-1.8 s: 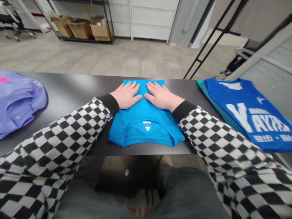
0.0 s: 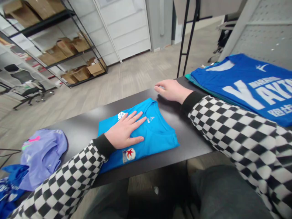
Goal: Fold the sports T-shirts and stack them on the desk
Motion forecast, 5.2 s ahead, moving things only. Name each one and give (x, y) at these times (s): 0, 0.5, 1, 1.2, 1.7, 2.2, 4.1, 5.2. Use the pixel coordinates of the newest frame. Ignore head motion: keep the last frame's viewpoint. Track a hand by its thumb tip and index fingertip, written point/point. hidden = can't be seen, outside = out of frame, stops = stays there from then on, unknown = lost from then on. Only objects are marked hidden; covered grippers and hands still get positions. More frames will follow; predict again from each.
turquoise sports T-shirt: (137, 131) (140, 140) (139, 141) (140, 137) (137, 137) (133, 136) hidden (245, 86)
left hand: (144, 139)/(147, 118) (151, 126)/(145, 110) (142, 126)/(138, 109) (143, 120)/(137, 106) (133, 115)/(129, 104) (108, 124)/(109, 116) unknown
right hand: (153, 88)/(154, 88) (152, 89)/(153, 89) (151, 91)/(152, 91) (149, 93)/(150, 91) (142, 119)/(144, 103) (141, 119)/(139, 111) unknown

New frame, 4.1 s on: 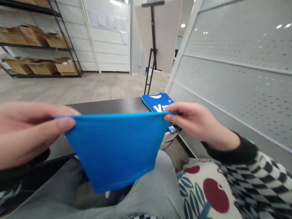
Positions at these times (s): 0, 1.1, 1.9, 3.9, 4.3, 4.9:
turquoise sports T-shirt: (119, 148) (162, 107) (164, 109) stops
clear plastic water bottle: hidden hidden hidden hidden (88, 183) (134, 171)
left hand: (82, 104)/(84, 103) (165, 120)/(165, 121) (161, 126)/(164, 127) (92, 161)/(93, 156) (86, 185)/(79, 188) (130, 201)/(136, 193)
right hand: (164, 115)/(162, 114) (185, 114)/(182, 114) (187, 123)/(183, 118) unknown

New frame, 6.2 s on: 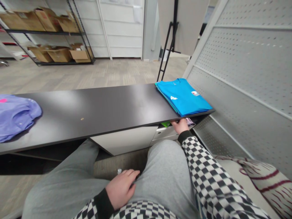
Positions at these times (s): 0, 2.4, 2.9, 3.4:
lavender sports T-shirt: (17, 116) (17, 116) (34, 114) (97, 114)
left hand: (132, 186)/(140, 173) (66, 155)/(76, 151) (39, 127)/(44, 125) (84, 137)/(90, 125)

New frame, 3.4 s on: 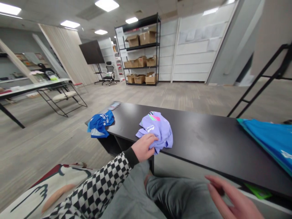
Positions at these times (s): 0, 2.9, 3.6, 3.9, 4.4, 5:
lavender sports T-shirt: (156, 130) (169, 128) (193, 138) (191, 138) (180, 160) (180, 159)

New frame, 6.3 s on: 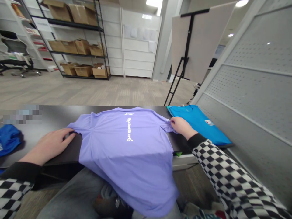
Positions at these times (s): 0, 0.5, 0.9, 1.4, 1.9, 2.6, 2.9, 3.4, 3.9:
left hand: (75, 135)/(76, 132) (82, 123)/(87, 120) (85, 129)/(82, 124) (121, 115)/(120, 111) (127, 114)/(124, 107) (128, 114)/(123, 107) (115, 122)/(117, 115) (102, 188)/(102, 169) (88, 178)/(90, 174)
right hand: (171, 122)/(171, 124) (163, 115)/(161, 112) (159, 123)/(158, 118) (139, 115)/(137, 111) (136, 115)/(139, 108) (136, 115)/(139, 108) (150, 112)/(150, 106) (173, 169)/(173, 170) (167, 172)/(168, 173)

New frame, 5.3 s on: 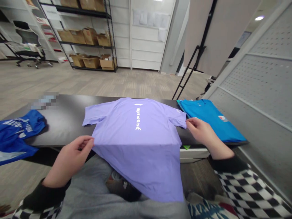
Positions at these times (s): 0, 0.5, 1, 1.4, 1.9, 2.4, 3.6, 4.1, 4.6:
left hand: (93, 143)/(92, 141) (100, 114)/(101, 109) (104, 109)/(103, 105) (128, 105)/(126, 100) (129, 104)/(126, 98) (134, 110)/(131, 103) (135, 105)/(133, 96) (125, 131)/(123, 119) (121, 131)/(119, 119)
right hand: (186, 123)/(184, 123) (167, 111)/(166, 109) unknown

